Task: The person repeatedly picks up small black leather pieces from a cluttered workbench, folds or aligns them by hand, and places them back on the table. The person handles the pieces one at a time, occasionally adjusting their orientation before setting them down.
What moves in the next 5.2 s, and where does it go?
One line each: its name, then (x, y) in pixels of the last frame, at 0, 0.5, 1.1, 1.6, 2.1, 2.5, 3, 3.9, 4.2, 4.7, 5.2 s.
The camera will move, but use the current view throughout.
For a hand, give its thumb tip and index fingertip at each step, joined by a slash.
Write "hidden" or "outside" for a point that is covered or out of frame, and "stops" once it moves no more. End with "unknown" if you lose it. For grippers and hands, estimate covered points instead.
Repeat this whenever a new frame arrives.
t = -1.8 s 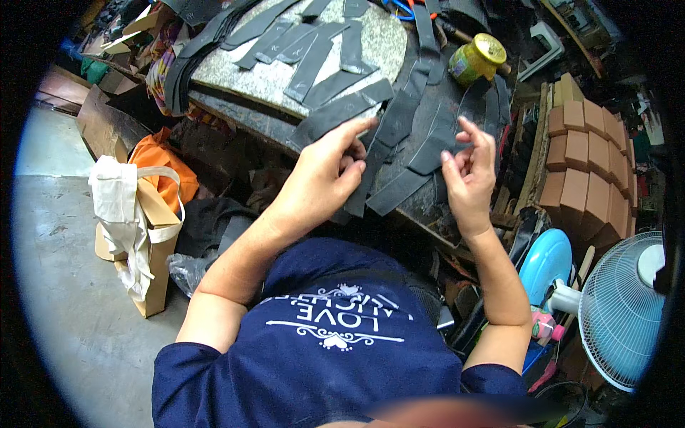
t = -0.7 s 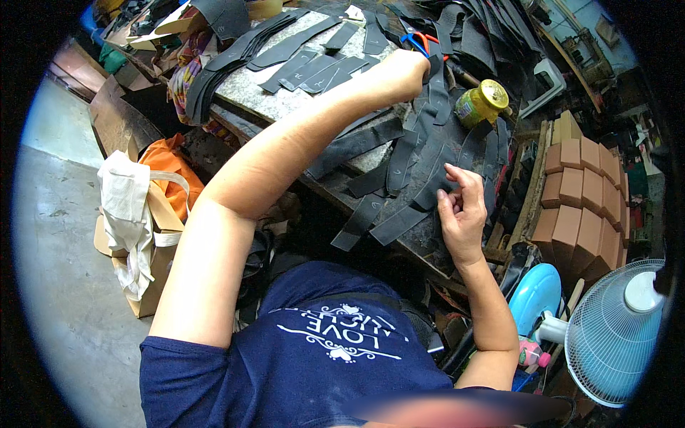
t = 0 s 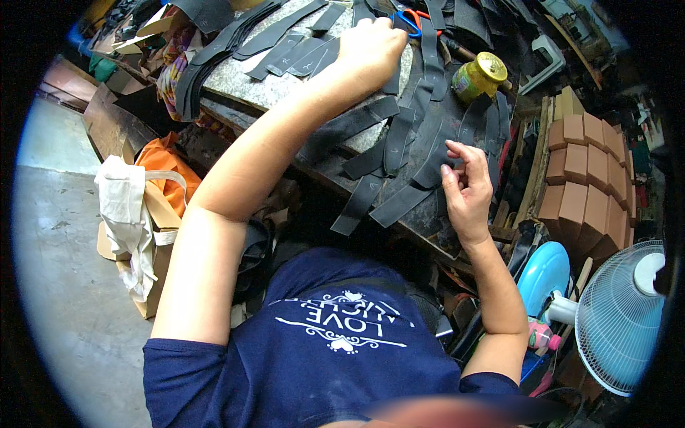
long black leather strip: (431, 59) (431, 59) (431, 59) (431, 59) (431, 59) (429, 50) (438, 108) (452, 153) (458, 148) (447, 157) (442, 158)
marked black leather strip: (397, 141) (397, 141) (397, 141) (401, 139) (420, 173) (376, 154) (388, 185) (385, 178) (380, 183) (374, 160) (384, 160)
left hand: (387, 50)/(399, 35) (423, 95)/(418, 81) (372, 137)/(386, 125) (392, 174)/(397, 165) (416, 183)/(418, 174) (410, 157)/(382, 149) (404, 160)/(410, 170) (399, 176)/(404, 146) (401, 176)/(404, 154) (385, 177)/(390, 134) (386, 177)/(390, 147)
right hand: (446, 168)/(451, 144) (471, 163)/(495, 138) (458, 166)/(481, 136) (453, 167)/(466, 141) (447, 113)/(446, 96) (438, 95)/(437, 62) (452, 131)/(456, 96) (450, 162)/(445, 152) (458, 161)/(456, 145) (433, 169)/(436, 150) (432, 168)/(436, 152)

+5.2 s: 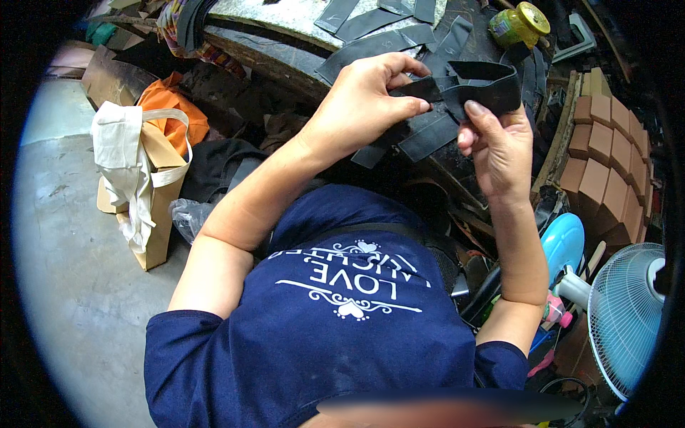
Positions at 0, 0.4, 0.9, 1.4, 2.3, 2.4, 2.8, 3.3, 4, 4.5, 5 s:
marked black leather strip: (415, 90) (404, 90) (424, 130) (435, 117) (403, 147) (401, 150) (395, 147) (396, 150) (396, 153) (409, 156) (425, 141)
left hand: (419, 107)/(424, 76) (419, 106)/(426, 87) (418, 140)/(429, 134) (422, 119)/(436, 111) (435, 124)/(433, 117) (438, 122)/(435, 118) (434, 118)/(436, 115) (437, 122)/(439, 118) (440, 122)/(442, 121) (448, 126)/(442, 120) (466, 122)/(471, 128)
right hand: (473, 102)/(478, 87) (472, 94)/(477, 86) (487, 94)/(487, 90) (476, 102)/(480, 92) (480, 105)/(482, 92) (470, 106)/(472, 94) (477, 104)/(481, 90) (464, 108)/(468, 94) (463, 110)/(470, 95) (462, 124)/(480, 93) (478, 117)/(469, 119)

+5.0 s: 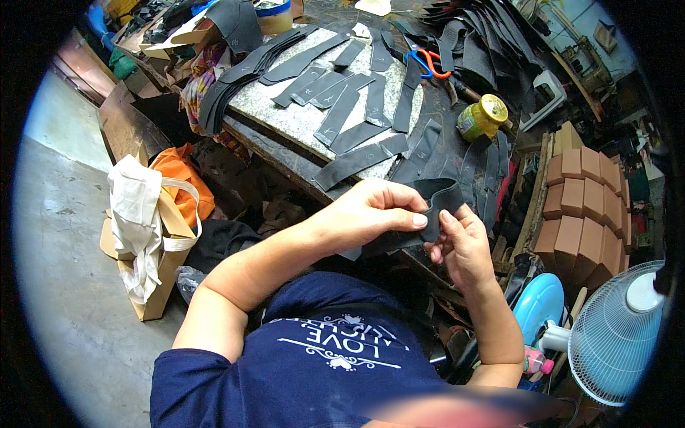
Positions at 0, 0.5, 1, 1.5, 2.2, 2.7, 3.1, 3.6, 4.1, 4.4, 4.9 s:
short black leather strip: (407, 98) (407, 98) (407, 98) (407, 107) (501, 192) (489, 202) (491, 198) (468, 200) (414, 229) (431, 208) (442, 224)
long black leather strip: (444, 199) (451, 91) (448, 86) (440, 99) stops
marked black leather strip: (396, 238) (414, 167) (424, 113) (423, 120) stops
black leather strip with glued tip: (424, 147) (424, 147) (424, 147) (424, 147) (429, 143) (431, 140) (448, 139) (428, 163) (450, 133) (437, 146) (440, 167)
left hand: (426, 222)/(431, 225) (483, 33)/(489, 39) (431, 83)/(430, 81) (416, 74)/(408, 64) (473, 172)/(488, 149) (423, 157)/(416, 147) (437, 144)/(436, 137) (441, 133)/(444, 117) (438, 123)/(454, 115) (429, 147)/(441, 129) (424, 164)/(435, 146)
right hand: (441, 212)/(435, 214) (434, 222)/(430, 215) (428, 225)/(428, 216) (427, 230)/(428, 221) (511, 189)/(502, 176) (505, 190)/(501, 180) (506, 188)/(501, 180) (478, 187)/(478, 177) (418, 195)/(421, 184) (444, 192)/(446, 184) (451, 194)/(455, 192)

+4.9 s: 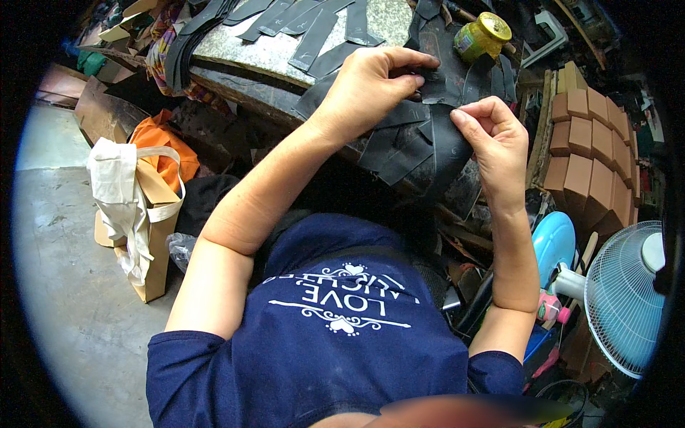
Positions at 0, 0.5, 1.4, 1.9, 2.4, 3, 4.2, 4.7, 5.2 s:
short black leather strip: (449, 144) (446, 141) (447, 148) (462, 154) outside hidden hidden hidden hidden
long black leather strip: (428, 9) (428, 9) (428, 9) (428, 9) (428, 9) (449, 1) (433, 1) (433, 1) (431, 12)
marked black leather strip: (415, 33) (415, 33) (415, 33) (415, 33) (415, 33) (410, 46) stops
black leather strip with glued tip: (440, 83) (443, 86) (455, 95) (491, 121) outside hidden hidden hidden hidden
left hand: (421, 81)/(432, 62) (428, 88)/(439, 70) (447, 112)/(449, 82) (472, 150)/(482, 120) outside (415, 20)/(412, 9) unknown
right hand: (456, 113)/(460, 112) (450, 108)/(453, 109) (454, 114)/(459, 121) (511, 105)/(488, 106) (455, 140)/(453, 133) (449, 138)/(449, 129) stops

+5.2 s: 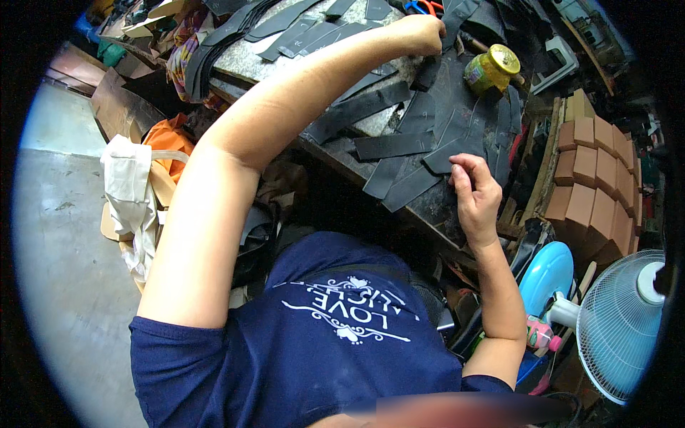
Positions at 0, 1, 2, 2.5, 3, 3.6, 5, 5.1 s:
wide black leather strip: (347, 113) (347, 113) (348, 111) (358, 93) (360, 93) (349, 98) stops
left hand: (433, 46)/(441, 36) (307, 110)/(308, 98) (329, 126)/(328, 112) (350, 109)/(349, 94) (350, 111)/(345, 95) (317, 46)/(316, 29) (399, 14)/(393, 11) (403, 22)/(397, 18)
right hand: (454, 167)/(454, 161) (439, 183)/(442, 175) (441, 188)/(441, 180) (441, 187)/(441, 179) (441, 187)/(441, 179) (444, 185)/(444, 176) (450, 179)/(449, 167) (450, 178)/(449, 166)

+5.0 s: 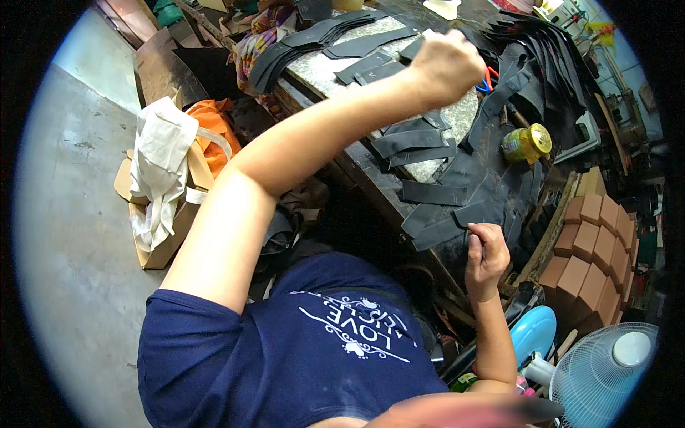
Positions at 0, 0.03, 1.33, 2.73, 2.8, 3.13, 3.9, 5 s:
curved black leather strip: (458, 173) (458, 173) (477, 185) (472, 175) (469, 176) (466, 176) stops
small black leather strip: (362, 67) (362, 67) (364, 64) (393, 207) (393, 207) (394, 212) stops
left hand: (465, 76)/(460, 71) (468, 85)/(463, 80) (364, 70)/(350, 63) (421, 185)/(429, 186) (421, 187)/(430, 187) (425, 192)/(434, 192) (423, 194)/(433, 194) (421, 196)/(431, 194)
right hand: (472, 233)/(474, 223) (473, 232)/(474, 221) (476, 195)/(471, 180) (463, 185)/(469, 171) (459, 185)/(467, 171) (452, 186)/(462, 171) stops

